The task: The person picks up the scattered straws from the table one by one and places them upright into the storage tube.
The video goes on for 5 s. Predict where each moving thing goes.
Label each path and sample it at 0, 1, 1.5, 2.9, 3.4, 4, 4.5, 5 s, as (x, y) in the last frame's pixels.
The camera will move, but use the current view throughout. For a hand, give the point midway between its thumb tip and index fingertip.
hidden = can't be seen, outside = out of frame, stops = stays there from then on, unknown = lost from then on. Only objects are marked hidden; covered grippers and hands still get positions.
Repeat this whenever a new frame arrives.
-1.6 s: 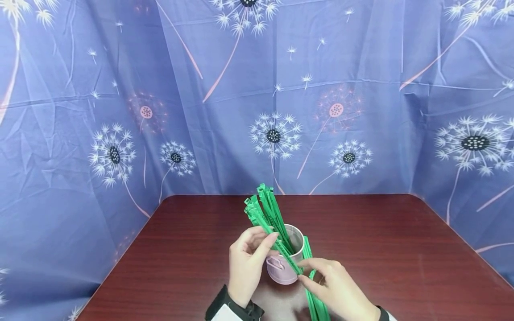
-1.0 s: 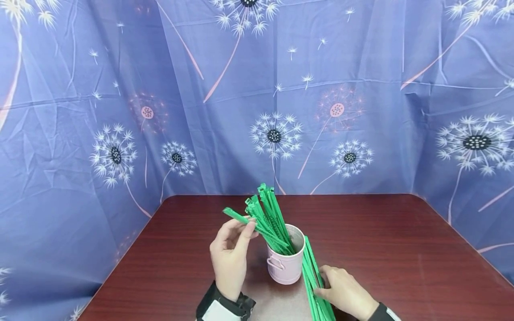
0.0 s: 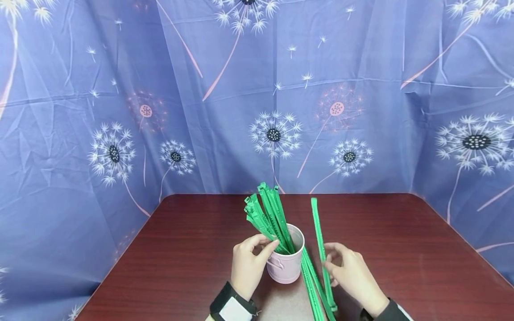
green wrapped straw: (322, 254) (318, 201) (301, 222) (294, 224) stops
green wrapped straw: hidden (318, 285) (318, 285) (321, 278) (309, 246) (286, 252) (253, 231) (268, 238)
left hand: (280, 241) (280, 252) (281, 253) (292, 256) (295, 246) (285, 238) (250, 226) (274, 236)
right hand: (326, 255) (315, 214) (303, 232) (319, 273) (310, 246) (293, 265) (309, 263) (314, 282)

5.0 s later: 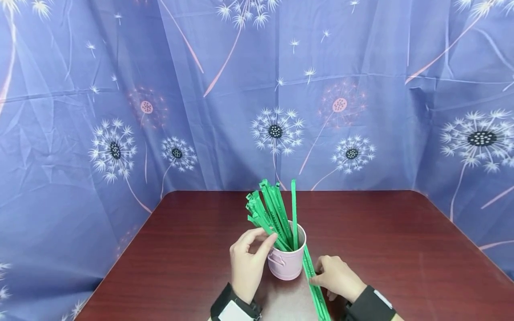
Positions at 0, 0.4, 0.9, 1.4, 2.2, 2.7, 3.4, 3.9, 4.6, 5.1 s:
green wrapped straw: (316, 284) (319, 283) (324, 260) (300, 251) (277, 239) (259, 228) (272, 234) hidden hidden hidden
green wrapped straw: hidden hidden (312, 276) (312, 276) (312, 276) (312, 276) (321, 276) (313, 237) (285, 242) (270, 229)
left hand: (276, 234) (280, 240) (281, 249) (301, 244) (275, 229) (257, 224) (283, 237) (278, 238) (288, 234) (273, 225)
right hand: (315, 279) (321, 285) (324, 256) (301, 255) (303, 262) (317, 278) (326, 284) (321, 261) (296, 267) (305, 263)

